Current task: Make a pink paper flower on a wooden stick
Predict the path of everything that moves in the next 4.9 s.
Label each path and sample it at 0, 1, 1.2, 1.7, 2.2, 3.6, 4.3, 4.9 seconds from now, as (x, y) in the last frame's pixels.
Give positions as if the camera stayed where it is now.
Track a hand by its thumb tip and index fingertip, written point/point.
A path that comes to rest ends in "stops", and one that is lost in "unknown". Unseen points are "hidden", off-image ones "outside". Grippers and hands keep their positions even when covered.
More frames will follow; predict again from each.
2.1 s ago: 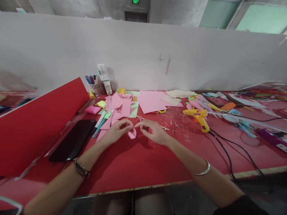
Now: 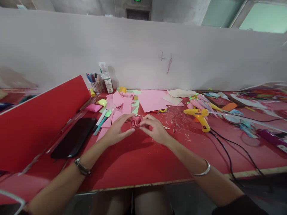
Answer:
curled pink paper petal piece: (136, 122) (135, 125) (136, 126) (133, 131) (136, 137) (136, 137) (137, 137) (138, 135)
yellow hot glue gun: (200, 116) (200, 116) (200, 116) (200, 116) (200, 116) hidden (171, 131) (167, 134)
left hand: (134, 127)/(136, 116) (135, 128)/(138, 118) (133, 129)/(138, 119) (126, 123)/(133, 119) (135, 135)/(136, 131) (130, 139)/(132, 135) (132, 135)/(126, 138) (131, 135)/(126, 136)
right hand: (140, 127)/(140, 129) (138, 130)/(140, 131) (138, 130)/(139, 132) (138, 134)/(138, 136) (140, 139)/(138, 137) unknown

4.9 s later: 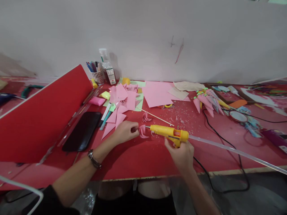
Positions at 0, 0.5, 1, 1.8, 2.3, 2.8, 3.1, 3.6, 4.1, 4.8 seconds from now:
curled pink paper petal piece: (143, 131) (143, 131) (143, 131) (142, 128) (141, 127) (142, 128) (141, 128) (139, 127) stops
yellow hot glue gun: (173, 134) (172, 135) (171, 135) (169, 135) (167, 134) (166, 133) (168, 131) (198, 114) (194, 113) (197, 112)
left hand: (136, 131)/(132, 133) (136, 131)/(132, 133) (136, 132)/(132, 133) (135, 129)/(131, 131) (134, 128)/(130, 130) (135, 128)/(130, 130) (136, 127)/(130, 130) (134, 126)/(129, 128) stops
right hand: (167, 137)/(170, 144) (169, 138)/(170, 144) (170, 139)/(170, 143) (171, 139)/(170, 141) (170, 139)/(169, 139) (169, 139)/(169, 138) (168, 137)/(170, 137) (195, 119)/(194, 118) (193, 121)/(194, 117) (195, 121)/(200, 122)

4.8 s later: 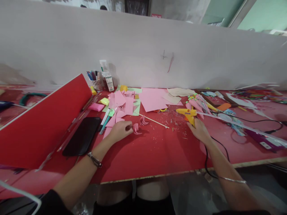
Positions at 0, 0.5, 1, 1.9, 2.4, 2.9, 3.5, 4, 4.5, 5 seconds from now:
curled pink paper petal piece: (143, 121) (143, 121) (143, 121) (143, 121) (145, 123) (145, 128) (142, 133) stops
right hand: (188, 123)/(192, 124) (188, 124)/(189, 124) (189, 123)/(190, 123) (148, 119)/(139, 123) (145, 121)/(149, 125) (149, 126)/(144, 126) (145, 133)/(144, 133) (143, 130)/(139, 130) (145, 128)/(144, 131) (142, 130)/(141, 132)

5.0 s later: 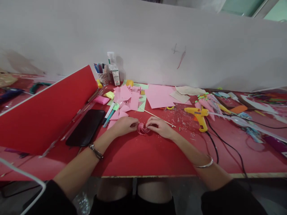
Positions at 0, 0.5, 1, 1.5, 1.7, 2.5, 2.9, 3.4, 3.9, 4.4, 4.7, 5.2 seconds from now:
curled pink paper petal piece: (141, 128) (142, 129) (143, 130) (143, 130) (143, 129) (143, 132) (142, 133) stops
left hand: (136, 126)/(132, 128) (137, 127)/(132, 129) (138, 127)/(134, 129) (137, 128)/(133, 130) (136, 129)/(133, 132) (140, 126)/(141, 128) (141, 127)/(138, 131) (143, 128)/(144, 129) (142, 130)/(144, 131) stops
right hand: (147, 126)/(146, 129) (147, 126)/(146, 129) (148, 127)/(147, 128) (149, 127)/(147, 128) (150, 127)/(147, 128) (146, 132)/(145, 131) stops

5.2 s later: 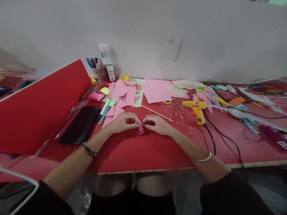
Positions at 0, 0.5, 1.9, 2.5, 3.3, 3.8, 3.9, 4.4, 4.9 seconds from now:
curled pink paper petal piece: (139, 130) (139, 130) (140, 117) (138, 115) (138, 118) (138, 120) (139, 120) stops
curled pink paper petal piece: (142, 130) (142, 129) (143, 117) (142, 115) (140, 118) (140, 120) (142, 120) stops
left hand: (140, 125)/(140, 126) (140, 126)/(140, 126) (139, 122)/(140, 116) (138, 119)/(142, 111) (138, 124)/(141, 115) (139, 125)/(139, 118) (139, 125)/(138, 119) (134, 120)/(139, 115) (140, 127)/(142, 117)
right hand: (143, 126)/(143, 127) (144, 126)/(143, 127) (146, 120)/(144, 121) (147, 118)/(146, 120) (144, 121)/(143, 123) (142, 125)/(141, 115) (141, 126)/(142, 113) (142, 127)/(140, 115) (142, 127)/(142, 120)

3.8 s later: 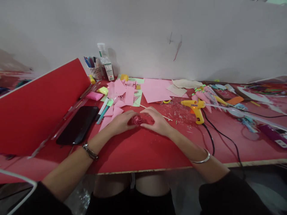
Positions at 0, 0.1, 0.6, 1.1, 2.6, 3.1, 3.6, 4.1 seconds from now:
left hand: (138, 125)/(138, 118) (138, 124)/(136, 118) (133, 120)/(138, 115) (139, 127)/(140, 117) (139, 123)/(141, 115) (141, 122)/(141, 117) (140, 121)/(140, 122) (139, 119)/(140, 120)
right hand: (140, 125)/(140, 115) (140, 126)/(140, 112) (141, 127)/(138, 114) (141, 126)/(141, 120) (141, 125)/(137, 118) (141, 125)/(139, 119) (140, 126)/(139, 121) (140, 125)/(140, 122)

